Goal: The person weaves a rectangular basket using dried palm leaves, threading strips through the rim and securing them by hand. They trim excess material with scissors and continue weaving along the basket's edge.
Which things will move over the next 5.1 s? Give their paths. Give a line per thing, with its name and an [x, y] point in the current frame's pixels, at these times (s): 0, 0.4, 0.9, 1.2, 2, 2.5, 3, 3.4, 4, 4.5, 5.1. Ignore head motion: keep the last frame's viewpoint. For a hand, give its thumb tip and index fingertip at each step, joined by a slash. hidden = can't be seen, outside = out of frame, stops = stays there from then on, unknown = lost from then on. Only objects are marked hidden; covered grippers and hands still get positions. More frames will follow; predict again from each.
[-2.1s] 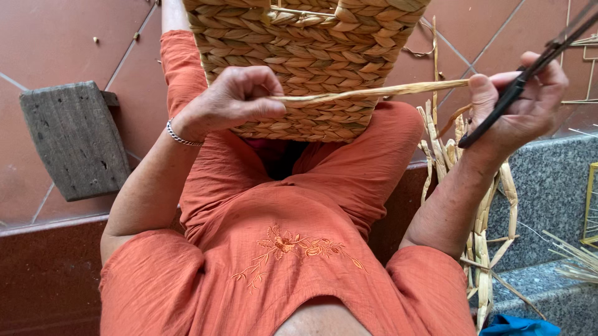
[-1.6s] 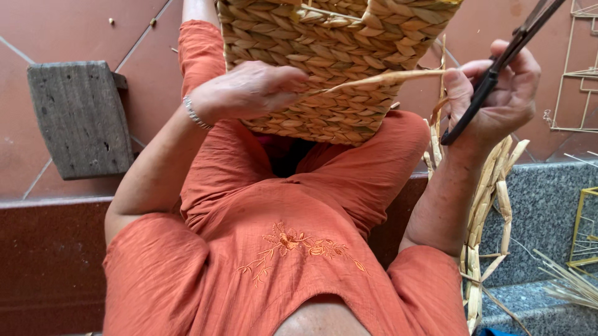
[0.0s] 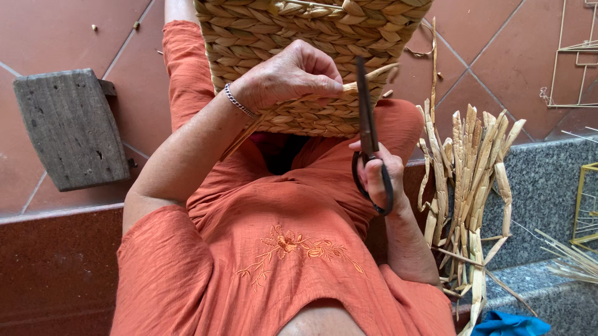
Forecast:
black scissors: [368, 140] [434, 185] [391, 217] stops
dried palm leaf strip: [304, 96] [324, 78] [321, 78] [324, 80] [301, 66] [291, 66] [275, 69] [263, 69] [317, 88] [316, 100] [312, 104]
left hand: [340, 87]/[338, 92] [308, 12]/[319, 19] [281, 9]/[294, 9] [295, 25]/[305, 25] [306, 94]/[317, 86] [286, 63]/[288, 63] [250, 30]/[249, 40] [218, 14]/[230, 22] [278, 109]/[285, 97] [315, 73]/[320, 65] [309, 78]/[305, 73]
right hand: [376, 163]/[355, 146] [415, 182]/[428, 185] [399, 199]/[407, 198] [373, 125]/[358, 114] [326, 108]/[321, 116] [314, 109]/[307, 119] [308, 120]/[304, 121] [302, 119]/[299, 112] [365, 53]/[368, 36] [326, 67]/[345, 38] [322, 74]/[326, 77]

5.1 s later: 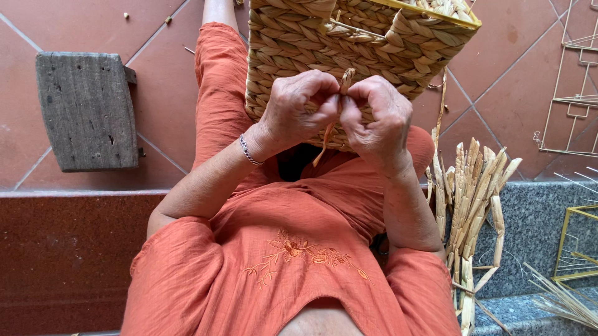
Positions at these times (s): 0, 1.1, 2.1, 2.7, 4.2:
dried palm leaf strip: [335, 117] [328, 122] [291, 51] [290, 50] [439, 45]
dried palm leaf strip: hidden hidden [423, 84] [485, 151] hidden
left hand: [335, 93]/[332, 87] [328, 93]/[327, 89] [222, 35]/[231, 30] [223, 26]/[223, 20] [363, 111]/[360, 105]
right hand: [348, 91]/[352, 93] [340, 93]/[341, 92] [471, 95]/[462, 91] [541, 151]/[539, 147] [404, 71]/[394, 68]

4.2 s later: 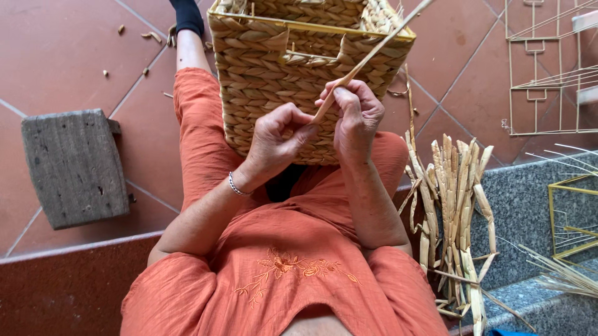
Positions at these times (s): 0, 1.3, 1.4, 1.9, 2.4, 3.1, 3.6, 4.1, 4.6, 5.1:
woven rectangular basket: [304, 75] [304, 75] [304, 75] [304, 75] [304, 75] [304, 75] [304, 75] [304, 75] [304, 75] [308, 92]
dried palm leaf strip: [364, 63] [370, 77] [369, 78] [366, 87] [352, 80] [336, 96] [342, 95] [355, 89] [372, 137] [369, 114]
left hand: [315, 129]/[311, 124] [317, 152]/[314, 149] [318, 152]/[314, 150] [315, 160]/[311, 160] [295, 141]/[295, 146] [345, 84]/[349, 80] [327, 117]/[332, 124] [316, 140]/[324, 139] [219, 71]/[173, 32] [251, 132]/[224, 89]
right hand: [343, 89]/[333, 87] [406, 33]/[400, 33] [404, 32]/[396, 34] [407, 33]/[399, 38] [404, 26]/[396, 28] [366, 35]/[361, 38] [389, 33]/[381, 36] [404, 31]/[393, 32] [398, 87]/[394, 87] [393, 69]/[389, 76]

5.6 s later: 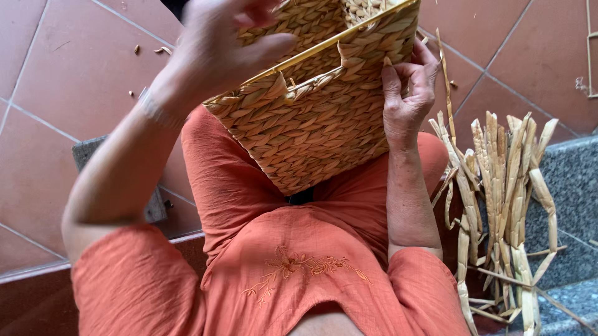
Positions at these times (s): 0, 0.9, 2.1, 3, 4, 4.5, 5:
woven rectangular basket: [313, 93] [322, 98] [312, 94] [305, 94] [290, 89] stops
dried palm leaf strip: [389, 65] [364, 76] [358, 82] [375, 143] [339, 81] [351, 75] [348, 72]
left hand: [282, 46]/[267, 21] [353, 65]/[356, 69] [350, 72]/[364, 63] [337, 81]/[333, 85] [331, 89]/[332, 53] [328, 74]/[340, 69] [333, 64]/[336, 62]
right hand: [384, 68]/[389, 74] [365, 84]/[369, 78] [360, 88]/[365, 83] [376, 128]/[372, 116] [349, 77]/[352, 105] [341, 117]/[342, 112] [346, 113]/[332, 88]

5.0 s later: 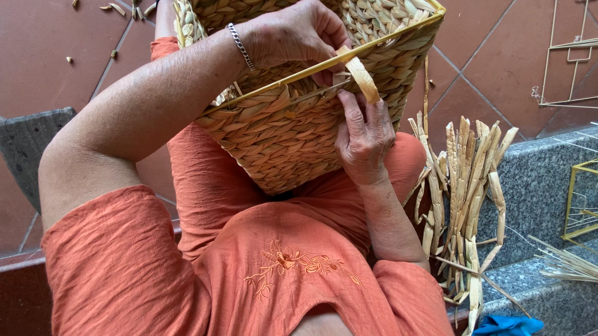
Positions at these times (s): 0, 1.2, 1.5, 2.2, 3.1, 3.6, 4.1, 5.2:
dried palm leaf strip: [361, 75] [341, 97] [342, 107] [329, 124] [328, 87] [320, 42] [324, 41] [337, 50]
left hand: [347, 64]/[348, 62] [340, 80]/[351, 71] [344, 69]/[351, 68] [342, 95]/[341, 88] [341, 60]/[342, 71] [312, 2]/[310, 13] [309, 11]/[306, 12] [335, 76]/[338, 68]
right hand: [353, 115]/[345, 90] [336, 139]/[340, 142] [325, 166]/[333, 162] [319, 142]/[321, 148] [374, 72]/[363, 75] [350, 103]/[339, 89] [344, 103]/[336, 87] [341, 108]/[339, 95]

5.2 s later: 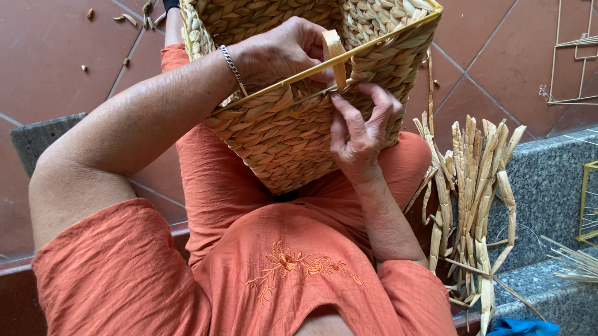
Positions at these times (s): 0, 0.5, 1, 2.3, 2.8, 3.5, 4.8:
dried palm leaf strip: [334, 51] [332, 54] [325, 111] [329, 45] [314, 48] [324, 48] [314, 128]
left hand: [332, 77]/[335, 69] [335, 80]/[338, 72] [312, 49]/[323, 29] [299, 59]/[312, 33] [306, 29]/[309, 22] [318, 44]/[318, 47] [302, 149]/[316, 132]
right hand: [338, 109]/[336, 95] [335, 95]/[341, 91] [329, 150]/[330, 155] [320, 103]/[325, 71] [324, 110]/[324, 96] [330, 114]/[321, 98] [318, 167]/[322, 162]

